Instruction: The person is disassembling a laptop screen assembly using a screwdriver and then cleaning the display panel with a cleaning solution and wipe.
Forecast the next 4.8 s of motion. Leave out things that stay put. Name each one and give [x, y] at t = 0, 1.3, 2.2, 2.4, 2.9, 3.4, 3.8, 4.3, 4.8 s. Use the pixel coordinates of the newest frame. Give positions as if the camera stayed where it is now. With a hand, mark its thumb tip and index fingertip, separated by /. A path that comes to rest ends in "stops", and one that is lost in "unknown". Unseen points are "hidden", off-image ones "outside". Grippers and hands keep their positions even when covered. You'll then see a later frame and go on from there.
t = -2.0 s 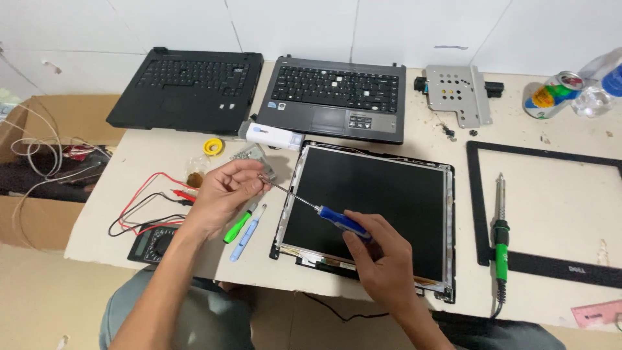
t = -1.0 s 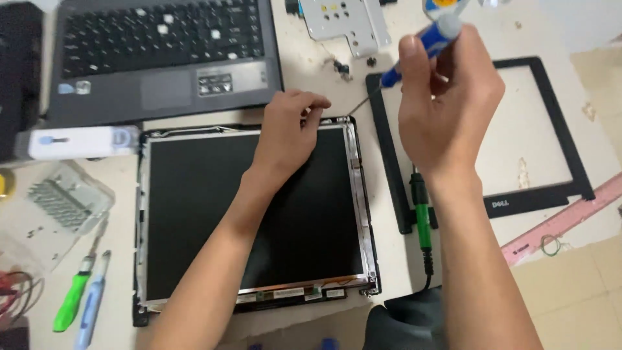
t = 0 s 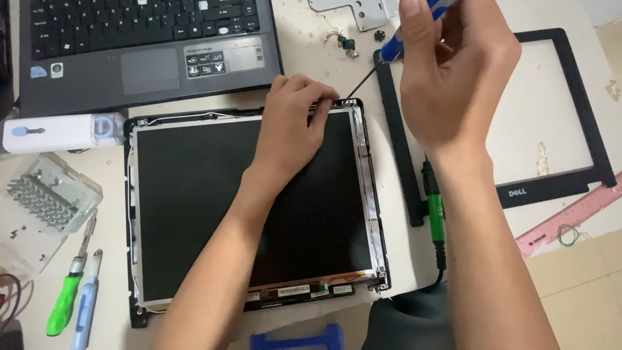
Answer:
blue-handled screwdriver: [397, 45] [380, 43] [385, 29] [388, 25] [386, 33] [384, 31] [381, 26] [386, 29] [381, 25]
left hand: [327, 99]/[338, 98] [375, 72]/[371, 60] [379, 49]/[387, 52] [380, 61]/[382, 35] [392, 60]/[408, 29] [385, 57]/[358, 65] [371, 52]/[372, 57] [377, 52]/[383, 54] [370, 45]/[343, 70]
right hand: outside/[422, 26] outside [399, 0]/outside [367, 4]/outside [384, 10]/outside [391, 3]/outside [377, 4]/outside [383, 2]/outside [380, 7]/outside

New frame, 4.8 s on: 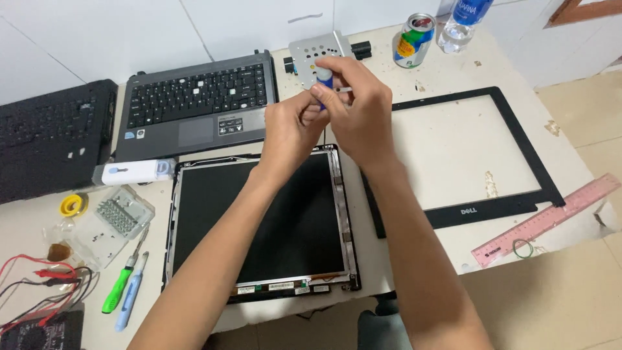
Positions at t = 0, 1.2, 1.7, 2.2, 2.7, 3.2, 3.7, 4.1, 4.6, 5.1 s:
blue-handled screwdriver: [324, 95] [318, 108] [314, 116] [323, 114] [335, 174] [371, 266] [379, 305] [325, 310] [294, 329] [326, 310]
laptop screen assembly: [259, 224] [259, 224] [259, 224] [259, 224] [259, 224] [259, 224] [259, 224] [259, 224] [257, 225] [273, 229]
left hand: [323, 106]/[307, 120] [325, 109]/[314, 122] [311, 142]/[320, 139] [313, 157]/[320, 151] [279, 232]/[285, 205] [215, 315]/[213, 294] [226, 314]/[226, 293] [198, 297]/[175, 258] [221, 309]/[170, 270] [217, 320]/[181, 278]
right hand: [318, 87]/[319, 63] [325, 89]/[327, 69] [311, 96]/[335, 85] [335, 86]/[353, 81] [398, 119]/[412, 126] [446, 180]/[429, 187] [437, 198]/[425, 195] [392, 225]/[396, 224] [352, 266]/[359, 243] [366, 271]/[366, 252]

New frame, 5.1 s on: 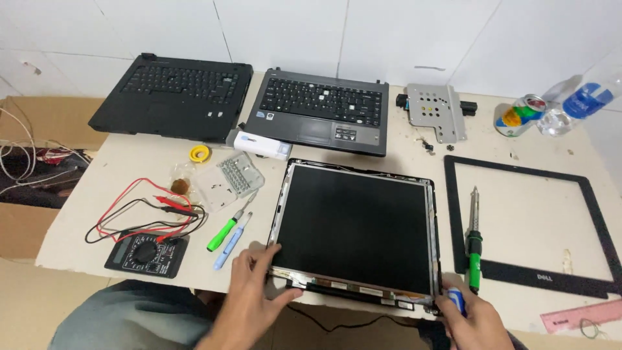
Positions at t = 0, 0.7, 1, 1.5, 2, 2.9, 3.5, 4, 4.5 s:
blue-handled screwdriver: [455, 303] [465, 291] [461, 291] [267, 289] [233, 245] [224, 250] [215, 256] stops
white and grey screen cleaner bottle: [260, 146] [262, 139] [164, 100] [105, 161] [209, 184] [294, 195] [292, 226] [286, 291] [335, 225]
left hand: [298, 291]/[279, 245] [251, 149]/[252, 130] [173, 115]/[168, 113] [84, 161]/[119, 160] [193, 187]/[221, 189] [274, 225]/[273, 208] [169, 245]/[196, 230] [279, 215]/[284, 207] [276, 228]/[281, 214]
right hand: [440, 296]/[437, 280] [435, 275]/[433, 256] [430, 271]/[430, 254] [291, 298]/[296, 284] [225, 286]/[228, 250] [288, 205]/[290, 188] [289, 237]/[292, 220] [281, 302]/[284, 275] [315, 248]/[320, 226]

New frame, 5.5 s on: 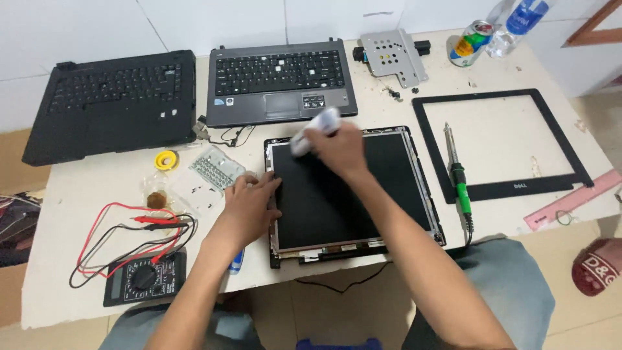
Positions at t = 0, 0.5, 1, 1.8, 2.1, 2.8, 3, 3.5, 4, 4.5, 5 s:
white and grey screen cleaner bottle: [315, 131] [307, 142] [399, 137] [393, 164] [350, 190] [358, 206] [360, 206] [348, 177] [321, 232] [364, 201] [367, 200]
left hand: [278, 214]/[278, 182] [280, 214]/[281, 181] [304, 229]/[280, 181] [300, 240]/[279, 182] [290, 242]/[278, 183] [282, 235]/[280, 182] [278, 242]/[281, 180] [283, 246]/[279, 180] [279, 252]/[280, 185] [278, 251]/[280, 184] [277, 246]/[279, 182]
right hand: [309, 130]/[328, 137] [305, 138]/[318, 144] [395, 139]/[407, 149] [388, 173]/[396, 161] [346, 203]/[345, 187] [363, 226]/[362, 194] [354, 221]/[364, 206] [347, 186]/[345, 162] [327, 248]/[316, 214] [358, 193]/[369, 213] [358, 207]/[363, 225]

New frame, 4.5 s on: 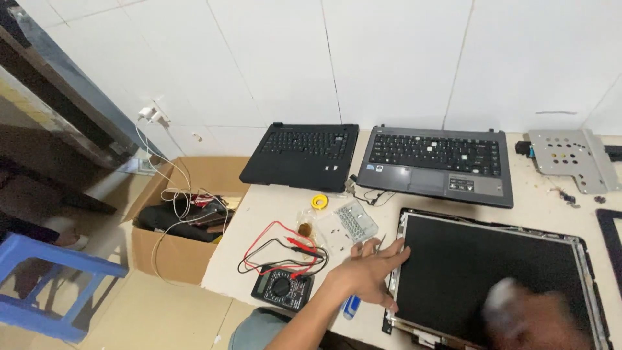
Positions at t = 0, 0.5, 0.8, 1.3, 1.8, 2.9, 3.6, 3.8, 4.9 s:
white and grey screen cleaner bottle: [502, 305] [504, 308] [577, 299] outside outside [440, 234] [487, 246] [438, 310] [533, 298]
left hand: [394, 313]/[409, 251] [393, 309]/[408, 249] [394, 313]/[403, 251] [398, 313]/[408, 253] [398, 309]/[409, 254] [396, 311]/[405, 239] [398, 309]/[401, 227] [395, 311]/[399, 231] [411, 325]/[411, 271]
right hand: [496, 293]/[507, 323] [491, 311]/[492, 337] [561, 307]/[597, 317] [610, 323]/outside [615, 327]/outside [429, 242]/[435, 234] [472, 247]/[491, 245] [433, 307]/[449, 307] [507, 304]/[526, 297]

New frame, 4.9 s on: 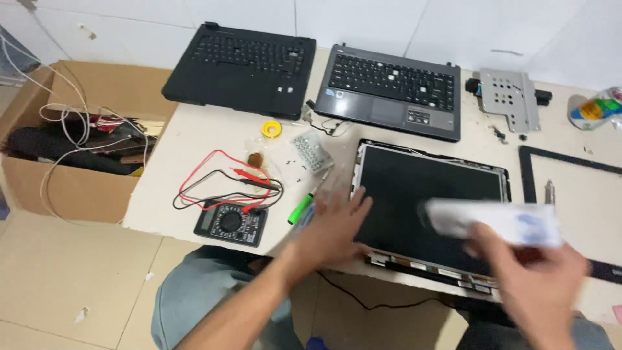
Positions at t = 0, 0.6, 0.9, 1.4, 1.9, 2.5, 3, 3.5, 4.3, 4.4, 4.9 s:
white and grey screen cleaner bottle: [491, 223] [225, 130] [232, 140] stops
light blue cleaning pen: [306, 216] [306, 216] [306, 216] [319, 194] [326, 205] [405, 175] [397, 158] [385, 156] [388, 154] [383, 157] [391, 154]
green-handled screwdriver: [307, 200] [307, 200] [307, 200] [307, 200] [303, 188] stops
left hand: [367, 251]/[369, 202] [369, 282]/[377, 232] [366, 285]/[375, 235] [306, 211]/[296, 202] [317, 215]/[305, 212] [387, 205]/[378, 197] [383, 212]/[377, 197] [384, 216]/[379, 199] [385, 213]/[380, 193] [384, 214]/[380, 192] [382, 219]/[381, 193]
right hand: [468, 229]/[482, 222] [239, 144]/[217, 128] [281, 145]/[258, 138] [481, 226]/[466, 213] [484, 230]/[467, 219] [403, 201]/[397, 182] [391, 183]/[384, 170] [389, 173]/[377, 161] [380, 164]/[368, 161] [379, 162]/[373, 166] [389, 160]/[377, 162]

